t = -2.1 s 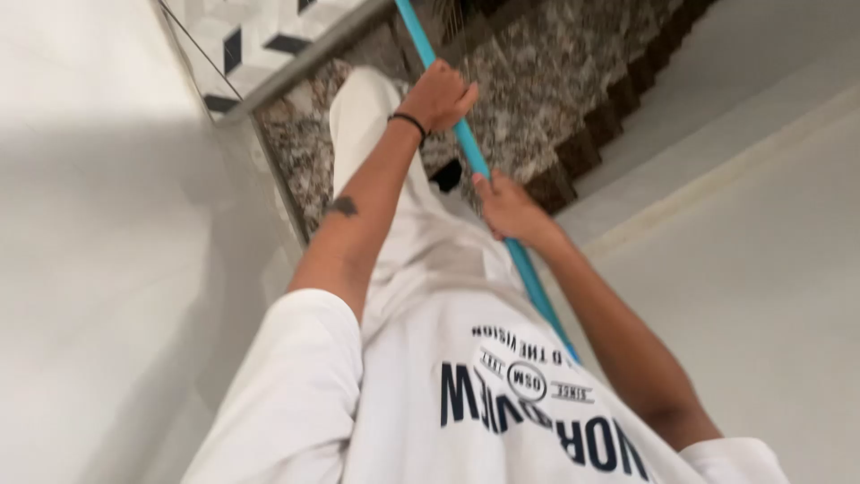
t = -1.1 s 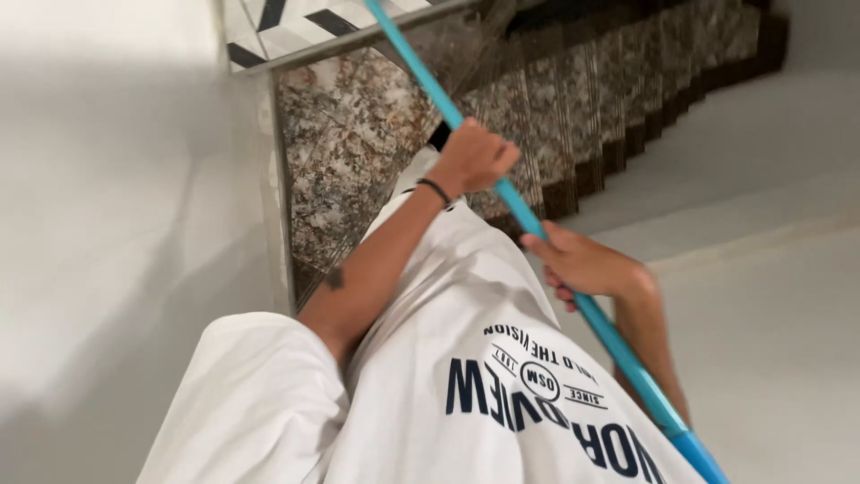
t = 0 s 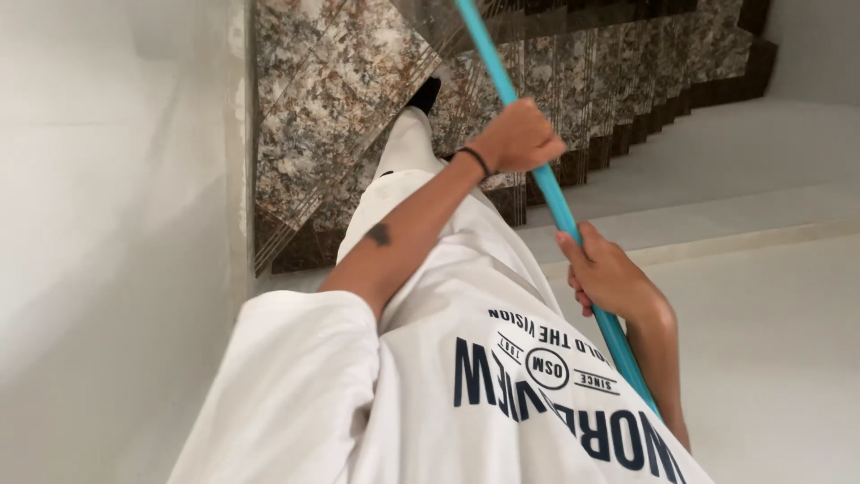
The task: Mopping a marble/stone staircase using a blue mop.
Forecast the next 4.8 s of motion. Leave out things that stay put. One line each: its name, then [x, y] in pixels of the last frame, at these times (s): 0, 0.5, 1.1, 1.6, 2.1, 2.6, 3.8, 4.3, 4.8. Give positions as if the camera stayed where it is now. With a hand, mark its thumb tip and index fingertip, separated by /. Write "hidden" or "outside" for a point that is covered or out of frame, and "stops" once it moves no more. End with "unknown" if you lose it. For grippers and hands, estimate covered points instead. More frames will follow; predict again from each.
blue-handled string mop: [547, 181] [515, 212] [529, 192] [534, 145] [534, 159] [474, 168] [578, 142] [505, 169] [398, 233]
left hand: [557, 145]/[526, 154] [523, 178]/[496, 184] [525, 164]/[504, 171] [538, 130]/[529, 136] [533, 120]/[524, 103] [458, 148]/[451, 143] [571, 117]/[564, 122] [486, 144]/[490, 152] [373, 215]/[384, 221]
right hand: [558, 237]/[568, 253] [530, 265]/[542, 273] [550, 230]/[561, 243] [530, 160]/[535, 140] [540, 183]/[536, 167] [479, 184]/[471, 167] [586, 157]/[582, 138] [511, 186]/[501, 168] [401, 249]/[389, 236]

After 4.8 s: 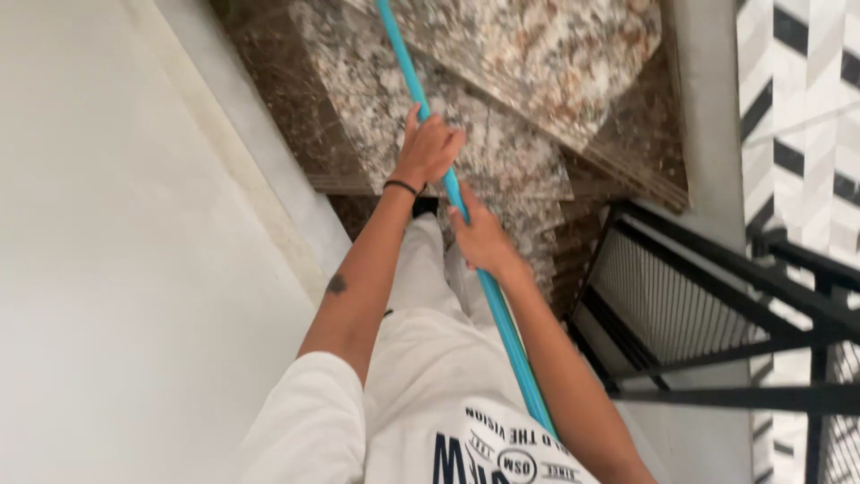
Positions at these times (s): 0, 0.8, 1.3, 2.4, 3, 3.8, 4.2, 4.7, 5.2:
blue-handled string mop: [453, 190] [542, 232] [343, 148] [548, 335] [554, 326] [506, 322] [420, 275] [403, 297] [323, 245]
left hand: [459, 132]/[443, 154] [569, 186]/[556, 199] [334, 86]/[339, 119] [568, 304]/[551, 307] [565, 302]/[561, 293] [495, 302]/[491, 291] [420, 309]/[415, 293] [390, 327]/[390, 312] [360, 331]/[366, 316]
right hand: [452, 210]/[457, 177] [535, 247]/[542, 226] [335, 169]/[341, 143] [551, 361]/[555, 337] [555, 343]/[549, 357] [518, 343]/[528, 345] [384, 250]/[392, 255] [436, 344]/[439, 345] [324, 251]/[334, 262]

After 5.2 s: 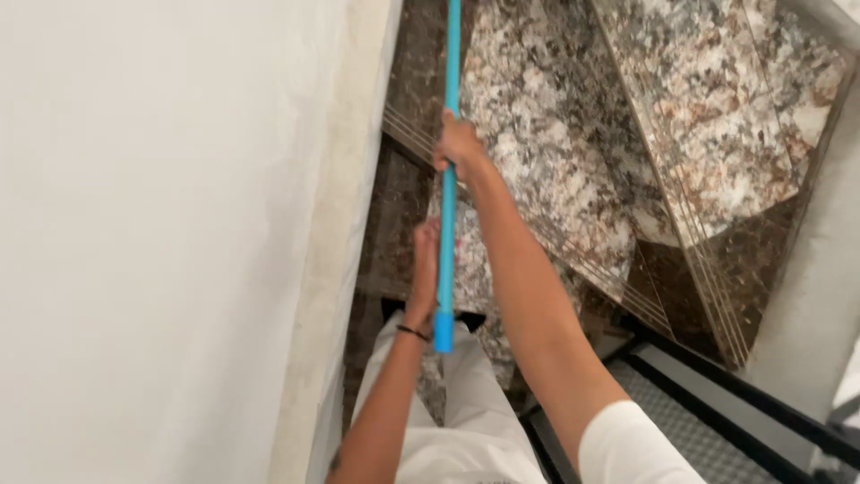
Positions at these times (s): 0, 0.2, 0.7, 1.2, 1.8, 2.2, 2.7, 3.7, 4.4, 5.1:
blue-handled string mop: [453, 91] [492, 129] [515, 117] [503, 308] [557, 317] [553, 205] [491, 106] [621, 363] [659, 462] [662, 458]
left hand: [437, 227]/[447, 217] [417, 251]/[423, 241] [426, 263]/[429, 252] [493, 282]/[494, 255] [541, 332]/[546, 306] [522, 286]/[520, 264] [478, 248]/[484, 236] [580, 339]/[582, 316] [629, 422]/[633, 422] [633, 436]/[638, 431]
right hand: [447, 101]/[444, 127] [494, 144]/[490, 174] [515, 133]/[516, 163] [522, 371]/[524, 386] [575, 456]/[572, 466] [555, 225]/[543, 257] [487, 121]/[477, 146] [598, 466]/[579, 474] outside outside

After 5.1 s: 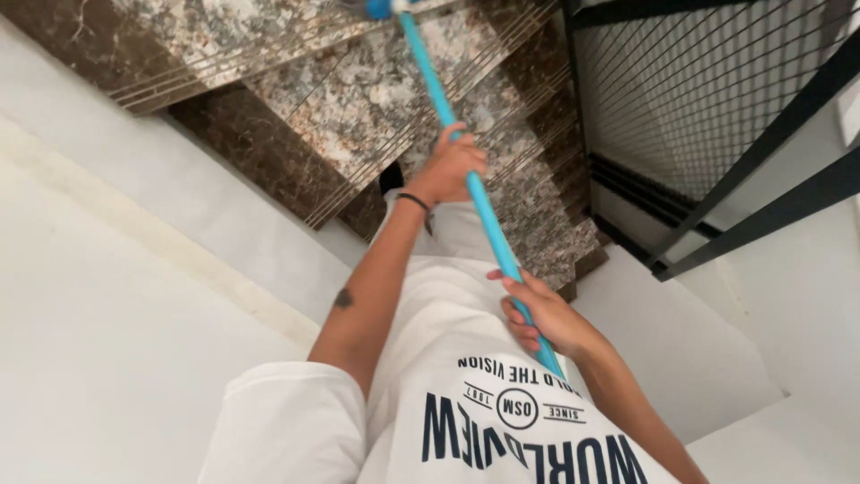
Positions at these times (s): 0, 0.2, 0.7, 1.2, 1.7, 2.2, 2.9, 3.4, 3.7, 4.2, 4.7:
blue-handled string mop: [481, 202] [368, 213] [459, 217] [497, 241] [535, 219] [588, 258] [548, 203] [572, 187] [548, 200] [471, 209] [359, 239]
left hand: [476, 192]/[469, 186] [368, 196]/[356, 195] [457, 189]/[455, 191] [492, 218]/[492, 218] [523, 203]/[521, 197] [582, 231]/[574, 227] [532, 180]/[534, 178] [556, 169]/[556, 167] [529, 189]/[534, 184] [469, 195]/[461, 193] [359, 213]/[353, 217]
right hand: [506, 283]/[488, 281] [399, 276]/[392, 278] [459, 298]/[449, 297] [498, 303]/[489, 302] [541, 276]/[538, 280] [594, 338]/[586, 342] [557, 249]/[558, 256] [583, 240]/[586, 247] [566, 256]/[568, 265] [497, 262]/[499, 270] [389, 296]/[393, 303]

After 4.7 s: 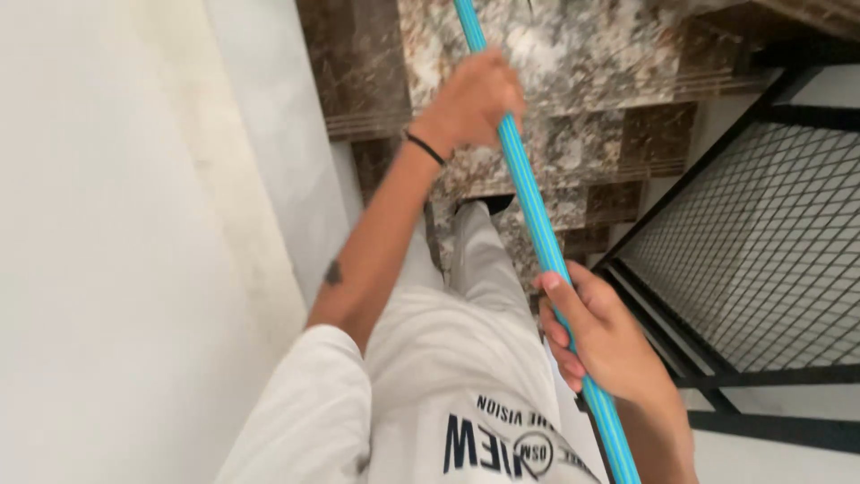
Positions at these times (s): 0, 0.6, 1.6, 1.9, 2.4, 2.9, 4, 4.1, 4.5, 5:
blue-handled string mop: [516, 155] [376, 153] [607, 293] [563, 206] [482, 245] [540, 310] [634, 279] [639, 279] [635, 326] [623, 273]
left hand: [503, 127]/[498, 124] [373, 71]/[364, 76] [593, 275]/[594, 274] [543, 158]/[537, 166] [468, 212]/[468, 220] [532, 291]/[535, 295] [629, 228]/[626, 239] [638, 219]/[629, 227] [616, 293]/[620, 297] [625, 240]/[625, 246]
right hand: [549, 278]/[533, 296] [360, 196]/[371, 211] [634, 383]/[613, 379] [600, 272]/[589, 273] [526, 311]/[526, 312] [557, 408]/[546, 398] [635, 355]/[614, 348] [651, 337]/[628, 329] [650, 395]/[619, 385] [622, 310]/[613, 311]

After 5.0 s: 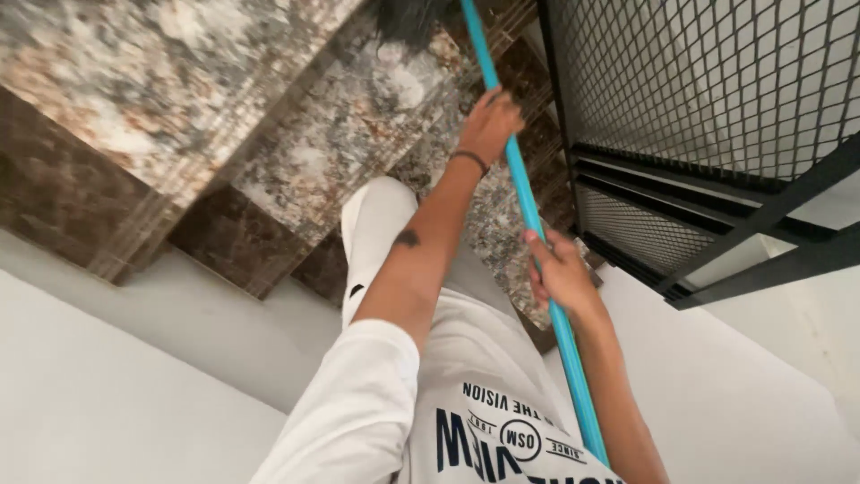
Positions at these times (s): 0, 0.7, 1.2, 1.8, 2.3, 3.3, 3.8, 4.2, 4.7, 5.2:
blue-handled string mop: [517, 168] [558, 205] [506, 255] hidden hidden hidden hidden hidden hidden hidden
left hand: [506, 116]/[512, 123] [537, 173]/[540, 182] [482, 210]/[491, 217] unknown
right hand: [528, 233]/[522, 239] [586, 279]/[564, 280] [526, 368]/[515, 364] unknown

